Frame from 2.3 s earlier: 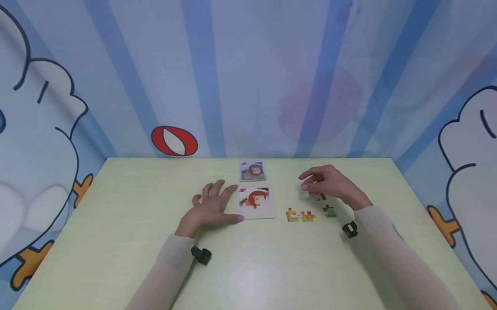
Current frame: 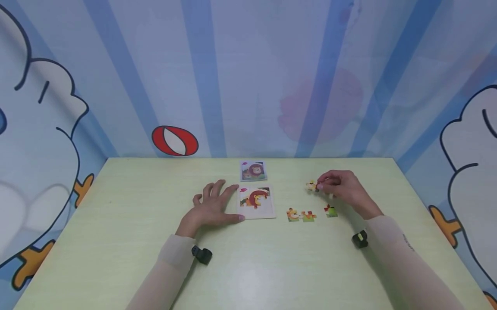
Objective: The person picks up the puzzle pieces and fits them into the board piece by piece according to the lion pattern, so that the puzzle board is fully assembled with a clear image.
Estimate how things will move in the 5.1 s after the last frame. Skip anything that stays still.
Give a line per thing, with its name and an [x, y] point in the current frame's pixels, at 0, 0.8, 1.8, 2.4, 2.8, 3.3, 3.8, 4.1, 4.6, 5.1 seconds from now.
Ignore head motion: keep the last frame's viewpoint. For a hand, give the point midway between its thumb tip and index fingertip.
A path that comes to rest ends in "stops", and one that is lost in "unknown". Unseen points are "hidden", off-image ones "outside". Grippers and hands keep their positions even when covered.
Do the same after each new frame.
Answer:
lion face puzzle piece: [313, 185] [296, 186] [269, 198] [264, 198] stops
right hand: [312, 182] [295, 181] [270, 191] [264, 192] [264, 193] [264, 194] [264, 194] [266, 191] [281, 188] [290, 201]

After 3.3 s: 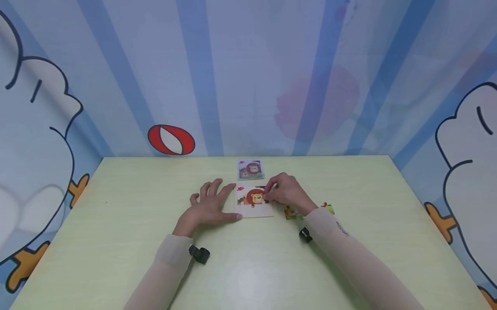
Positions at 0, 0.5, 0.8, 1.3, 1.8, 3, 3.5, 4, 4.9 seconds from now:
orange lion cub corner puzzle piece: [290, 213] [290, 213] [290, 213] [290, 213] [290, 213] [289, 213] [292, 209] [286, 207] [265, 197]
right hand: [262, 193] [262, 193] [264, 189] [278, 187] [288, 200] [287, 207] [288, 203] [282, 199] [261, 191]

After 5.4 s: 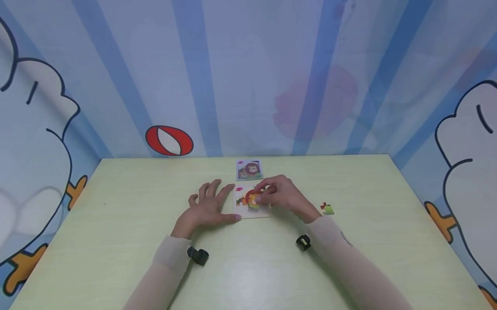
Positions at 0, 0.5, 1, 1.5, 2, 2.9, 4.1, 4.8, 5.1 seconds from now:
orange lion cub corner puzzle piece: [254, 201] [247, 205] [242, 207] stops
right hand: [253, 193] [247, 197] [243, 200] [242, 201] [242, 202] [248, 195] [295, 202] [301, 211] [301, 208]

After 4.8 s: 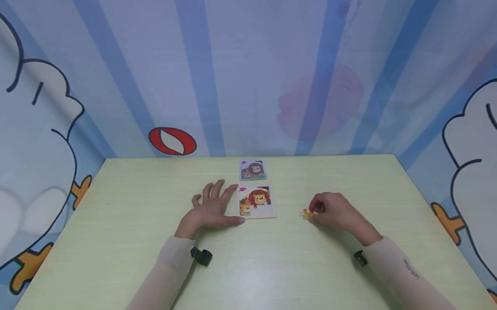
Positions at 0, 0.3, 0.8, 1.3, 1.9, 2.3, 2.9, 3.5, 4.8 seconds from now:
orange and green edge puzzle piece: [308, 214] [307, 213] [296, 210] [280, 205] [266, 207] [260, 208] [256, 209] stops
right hand: [304, 211] [304, 208] [295, 204] [279, 200] [265, 200] [260, 199] [256, 199] [256, 203] [259, 202]

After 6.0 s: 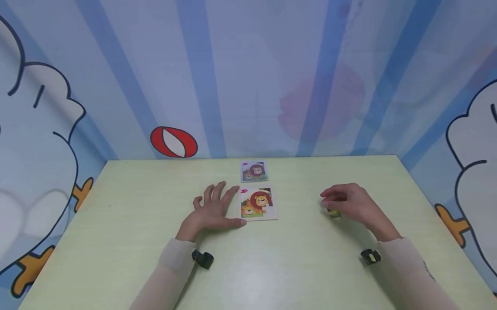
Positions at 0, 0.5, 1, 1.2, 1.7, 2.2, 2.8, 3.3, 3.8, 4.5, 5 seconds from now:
green and red corner puzzle piece: [333, 212] [333, 211] [335, 211] [335, 211] [326, 212] [307, 206] [291, 206] [279, 206] [271, 209] stops
right hand: [314, 197] [325, 204] [324, 208] [325, 206] [319, 202] [303, 198] [288, 198] [276, 198] [269, 200] stops

